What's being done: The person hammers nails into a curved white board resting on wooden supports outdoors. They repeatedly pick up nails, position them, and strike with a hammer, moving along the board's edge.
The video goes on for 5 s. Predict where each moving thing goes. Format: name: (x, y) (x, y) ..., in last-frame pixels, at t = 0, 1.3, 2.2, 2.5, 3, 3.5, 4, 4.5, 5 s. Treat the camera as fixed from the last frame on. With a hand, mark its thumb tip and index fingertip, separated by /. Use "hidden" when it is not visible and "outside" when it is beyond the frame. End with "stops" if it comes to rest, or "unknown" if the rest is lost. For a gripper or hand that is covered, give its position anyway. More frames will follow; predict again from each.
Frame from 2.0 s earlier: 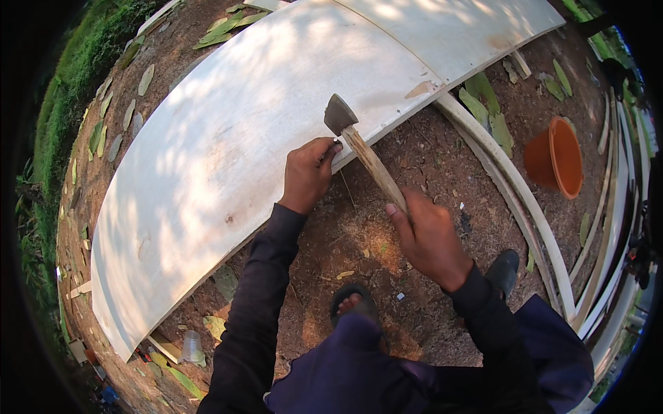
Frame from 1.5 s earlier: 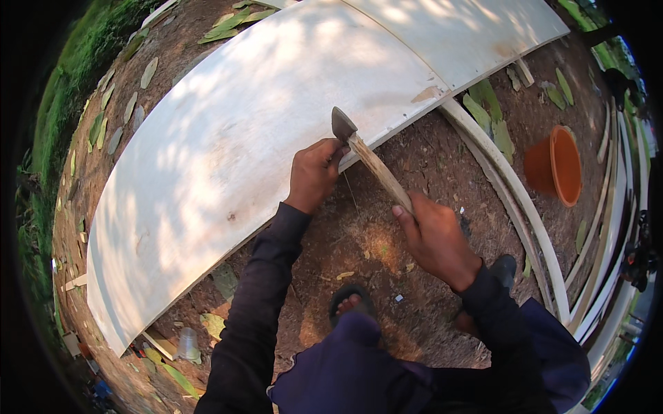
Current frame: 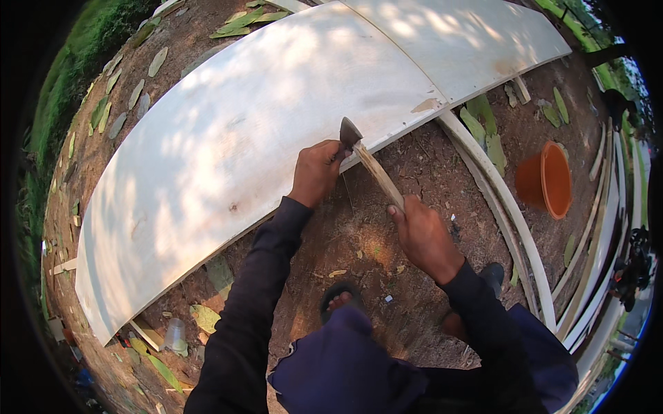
wooden-handled hatchet: (371, 164) (372, 175) (386, 165) (465, 174) (374, 177) (406, 134) (441, 136) (376, 175) (374, 170)
left hand: (347, 151)/(345, 147) (301, 134)/(297, 134) (297, 132)/(293, 132) (302, 135)/(298, 135) (299, 134)/(294, 135) stops
right hand: (392, 209)/(402, 205) (400, 216)/(411, 207) (397, 212)/(410, 210) (417, 210)/(424, 200) (387, 222)/(404, 218) (408, 199)/(420, 195) (407, 199)/(416, 198) (392, 214)/(405, 215) (390, 209)/(402, 214)

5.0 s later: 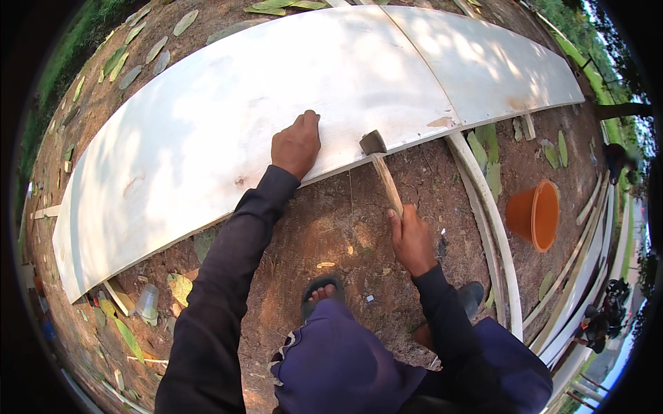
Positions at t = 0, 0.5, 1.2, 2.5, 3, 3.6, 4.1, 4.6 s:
wooden-handled hatchet: (383, 173) (364, 165) (189, 276) (322, 241) (342, 249) (322, 203) (319, 197) (332, 183)
bunch of dark nails: hidden (326, 205) (225, 318) (260, 208) (285, 162) hidden hidden hidden
dark metal nail: hidden hidden hidden (269, 210) (295, 170) stops
left hand: (316, 124)/(310, 127) (312, 185)/(326, 182) (206, 305)/(204, 292) (276, 209)/(277, 203) (297, 163)/(299, 158) (299, 169)/(300, 164) stops
right hand: (392, 212)/(402, 219) (350, 213)/(351, 210) (235, 315)/(228, 306) (310, 280)/(311, 289) (327, 287)/(328, 294) (320, 252)/(332, 255) (321, 247)/(333, 252) (328, 244)/(343, 240)

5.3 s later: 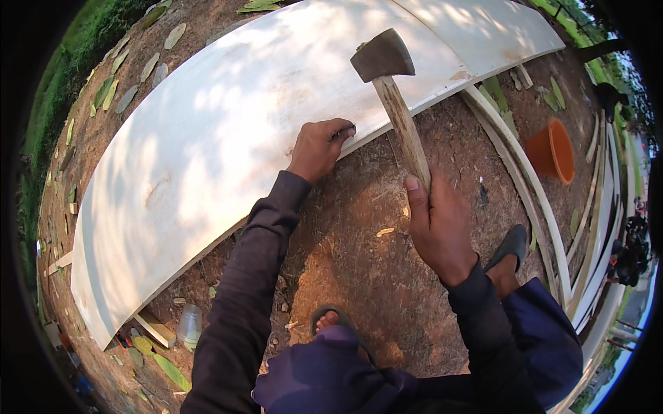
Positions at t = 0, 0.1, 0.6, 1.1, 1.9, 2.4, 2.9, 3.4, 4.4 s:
wooden-handled hatchet: (398, 112) (403, 123) (393, 144) (386, 149) (389, 153) (404, 139) (453, 84) (553, 110) (400, 154)
left hand: (351, 132)/(351, 127) (355, 131)/(354, 128) (328, 113)/(325, 120) (266, 137)/(256, 152) (267, 140)/(259, 153) (265, 137)/(257, 151) (261, 143)/(253, 157) (260, 144)/(253, 158) (263, 137)/(255, 152)
right hand: (409, 180)/(420, 187) (409, 182)/(419, 185) (409, 187)/(418, 191) (405, 194)/(414, 193) (413, 186)/(421, 190) (419, 191)/(429, 196) (443, 162)/(447, 163) (451, 167)/(445, 160) (399, 194)/(410, 197)

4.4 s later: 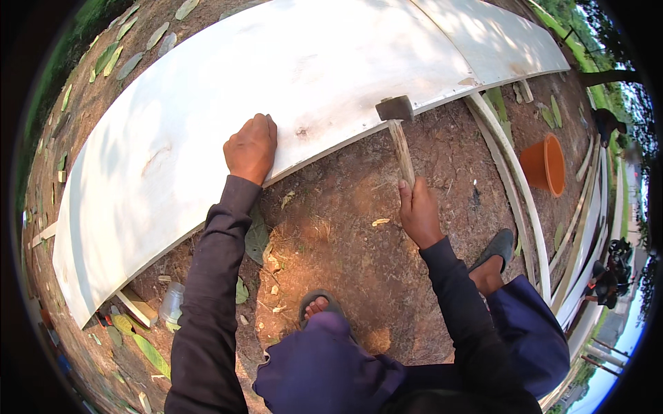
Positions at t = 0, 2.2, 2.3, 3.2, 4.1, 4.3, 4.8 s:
wooden-handled hatchet: (401, 146) (327, 198) (332, 194) (364, 167) (327, 154) (330, 147) (366, 181)
dark metal nail: hidden (295, 216) (289, 206) (290, 147) stops
left hand: (269, 116)/(259, 130) (302, 220)/(302, 220) (298, 211)/(297, 211) (290, 152)/(288, 147) (294, 153)/(292, 149) (293, 154)/(292, 150) (220, 216)/(232, 213)
right hand: (397, 185)/(406, 189) (328, 242)/(332, 245) (332, 239)/(336, 242) (371, 216)/(375, 218) (351, 204)/(365, 201) (352, 200)/(365, 200) (376, 223)/(378, 231)

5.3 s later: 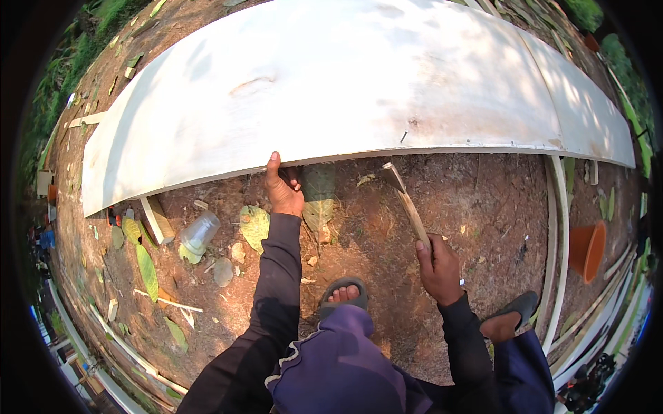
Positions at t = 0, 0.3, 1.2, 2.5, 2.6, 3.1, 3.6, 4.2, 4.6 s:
wooden-handled hatchet: (408, 204) (368, 216) (395, 220) (452, 147) (474, 109) (446, 110) (438, 107) (444, 119) (444, 119)
left hand: (272, 152)/(281, 160) (273, 153)/(281, 160) (263, 164)/(286, 162) stops
right hand: (418, 244)/(423, 241) (401, 237)/(416, 227) (411, 242)/(424, 241) (456, 198)/(459, 207) (467, 184)/(468, 189) (467, 176)/(479, 195) (422, 138)/(429, 123) (406, 140)/(408, 140) (405, 145)/(407, 139)

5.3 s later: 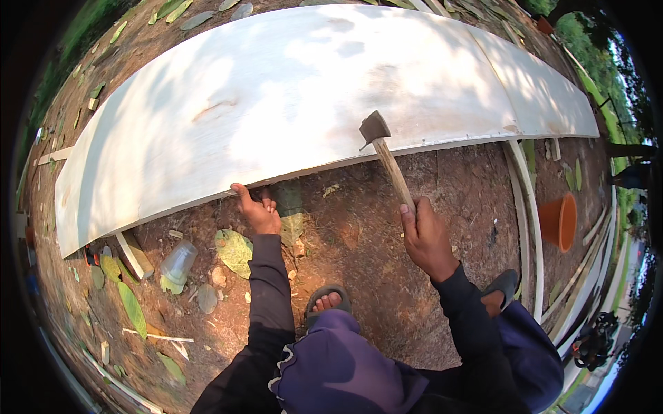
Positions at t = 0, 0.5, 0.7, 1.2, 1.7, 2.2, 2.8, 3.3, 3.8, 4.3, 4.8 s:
wooden-handled hatchet: (387, 161) (399, 155) (454, 143) (394, 169) (412, 152) (542, 120) (386, 177) (400, 159) (485, 153) (389, 169) (451, 159)
left hand: (229, 187)/(241, 181) (229, 187)/(239, 182) (229, 185)/(240, 180) (231, 185)/(247, 179) (230, 187)/(247, 182) (226, 187)/(244, 184) (231, 185)/(247, 179) (230, 186)/(251, 190) (231, 186)/(251, 186) (231, 185)/(251, 192) (230, 186)/(245, 181)
right hand: (405, 205)/(408, 211) (412, 205)/(416, 211) (427, 202)/(427, 207) (417, 207)/(423, 211) (426, 206)/(428, 211) (485, 199)/(465, 193) (408, 213)/(413, 212) (405, 215)/(412, 212) (426, 206)/(420, 206) (394, 211)/(402, 217) (436, 198)/(436, 209)

